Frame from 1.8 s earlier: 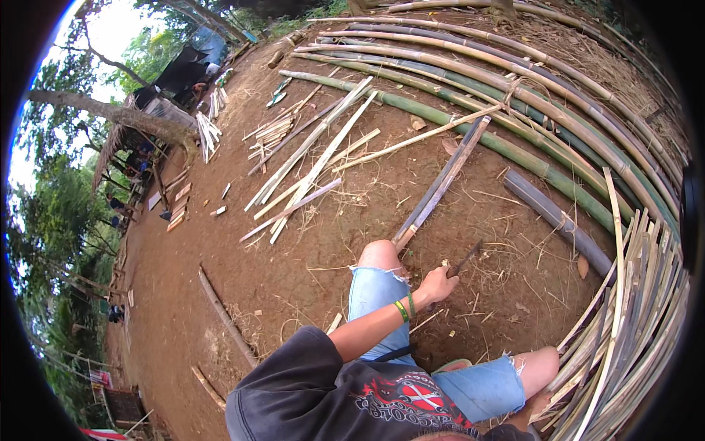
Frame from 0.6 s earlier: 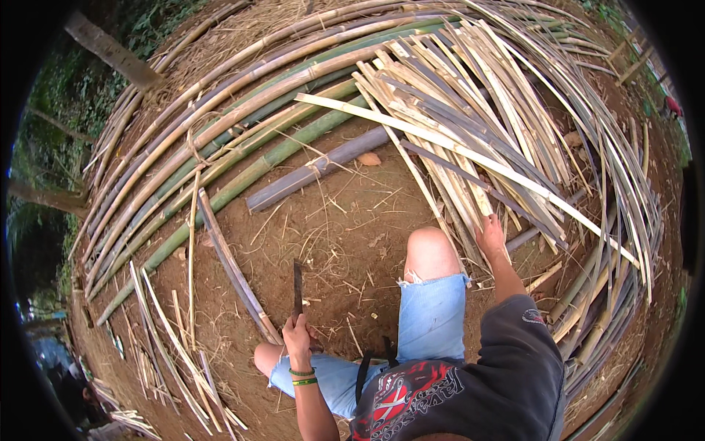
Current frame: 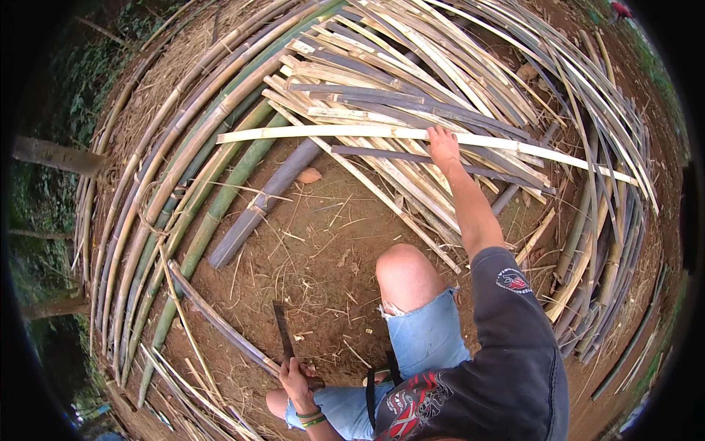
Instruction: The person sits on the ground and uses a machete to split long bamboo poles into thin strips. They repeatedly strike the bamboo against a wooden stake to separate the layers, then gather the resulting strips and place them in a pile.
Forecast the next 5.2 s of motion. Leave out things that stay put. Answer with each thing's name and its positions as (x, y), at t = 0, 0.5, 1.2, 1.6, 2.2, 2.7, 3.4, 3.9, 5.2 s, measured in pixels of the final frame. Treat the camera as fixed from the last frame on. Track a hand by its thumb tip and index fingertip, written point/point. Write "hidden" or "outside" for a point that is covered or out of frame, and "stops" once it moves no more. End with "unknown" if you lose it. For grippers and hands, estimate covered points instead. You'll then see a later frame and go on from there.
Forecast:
machete: (284, 336) (284, 335) (281, 336) (283, 337) (284, 338) (286, 336) (287, 351) (306, 361) (311, 322)
long pale bamboo strip: (446, 137) (460, 131) (545, 80) stops
dark gray bamboo slat: (454, 165) (454, 165) (454, 165) (453, 174) (447, 136) stops
bamboo slat with dark and pale sides: hidden (438, 139) (438, 139) (438, 139) (439, 144) (337, 68) (224, 346) (268, 317) (248, 347)
left hand: (292, 357)/(297, 363) (287, 359)/(294, 361) (283, 358)/(292, 364) (286, 360)/(295, 368) (288, 358)/(295, 362) (295, 353)/(300, 359) (271, 368)/(293, 356) (283, 364)/(298, 354) (284, 385)/(296, 383)
right hand: (435, 143)/(431, 132) (439, 135)/(435, 124) (426, 86)/(428, 81) (435, 180)/(437, 168) (439, 153)/(435, 146) (348, 92)/(344, 90) (220, 338)/(203, 350) (276, 319)/(259, 327) (320, 318)/(330, 328)

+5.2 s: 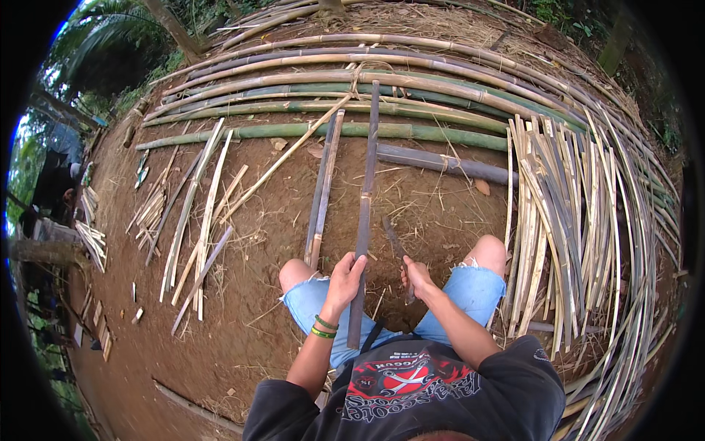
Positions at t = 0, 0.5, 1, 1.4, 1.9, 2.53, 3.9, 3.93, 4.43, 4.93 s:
machete: (398, 251) (400, 223) (377, 233) (376, 215) (339, 202) (300, 203) (300, 245) (308, 238) (352, 195) (371, 197)
bamboo slat with dark and pale sides: (366, 209) (360, 232) (333, 239) (323, 220) (312, 223) (342, 205) (339, 197) (337, 198) (317, 200) (320, 204)
left hand: (364, 257)/(366, 266) (354, 264)/(361, 271) (306, 279)/(326, 252) (317, 242)/(305, 224) (285, 274)/(260, 256) (307, 259)/(278, 241) (293, 297)/(272, 273) (290, 296)/(270, 274) (261, 278)/(247, 261) (272, 286)/(251, 266)
right hand: (407, 256)/(403, 268) (414, 268)/(410, 270) (402, 286)/(399, 282) (405, 278)/(398, 280) (396, 285)/(384, 284) (377, 296)/(370, 286) (382, 287)/(381, 279) (383, 280)/(382, 274) (383, 244)/(385, 245) (393, 234)/(398, 239)

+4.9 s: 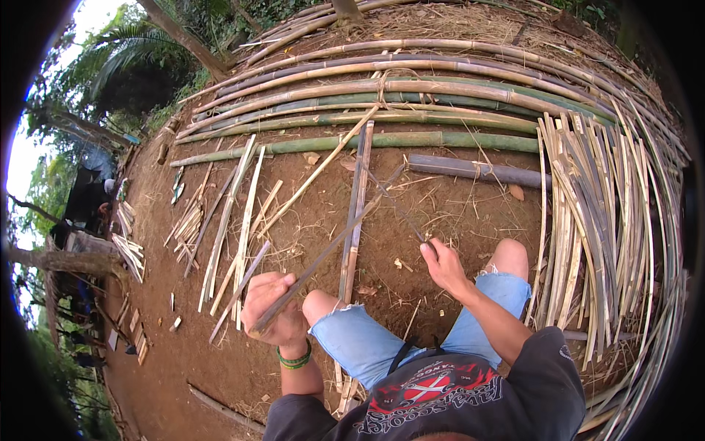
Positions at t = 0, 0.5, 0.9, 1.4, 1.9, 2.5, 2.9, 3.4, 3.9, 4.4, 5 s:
machete: (401, 213) (402, 239) (396, 217) (358, 220) (369, 242) (361, 256) (385, 233) (378, 249) (408, 241) (392, 238) (401, 241)
bamboo slat with dark and pale sides: (336, 243) (334, 257) (323, 251) (290, 249) (294, 286) (286, 274) (275, 253) (306, 262) (294, 257) stops
left hand: (295, 316)/(276, 296) (257, 369)/(242, 334) (239, 346)/(224, 314) (186, 321)/(187, 299) (198, 387)/(196, 349) (182, 377)/(180, 337) (150, 339)/(152, 293) (159, 365)/(175, 328) (155, 351)/(160, 305) (151, 342)/(155, 301) (147, 333)/(155, 294)
right hand: (424, 250)/(429, 254) (421, 266)/(427, 271) (414, 256)/(417, 261) (390, 262)/(396, 268) (399, 286)/(404, 289) (393, 279)/(395, 279) (402, 261)/(407, 267) (402, 282)/(403, 287) (418, 265)/(423, 275) stops

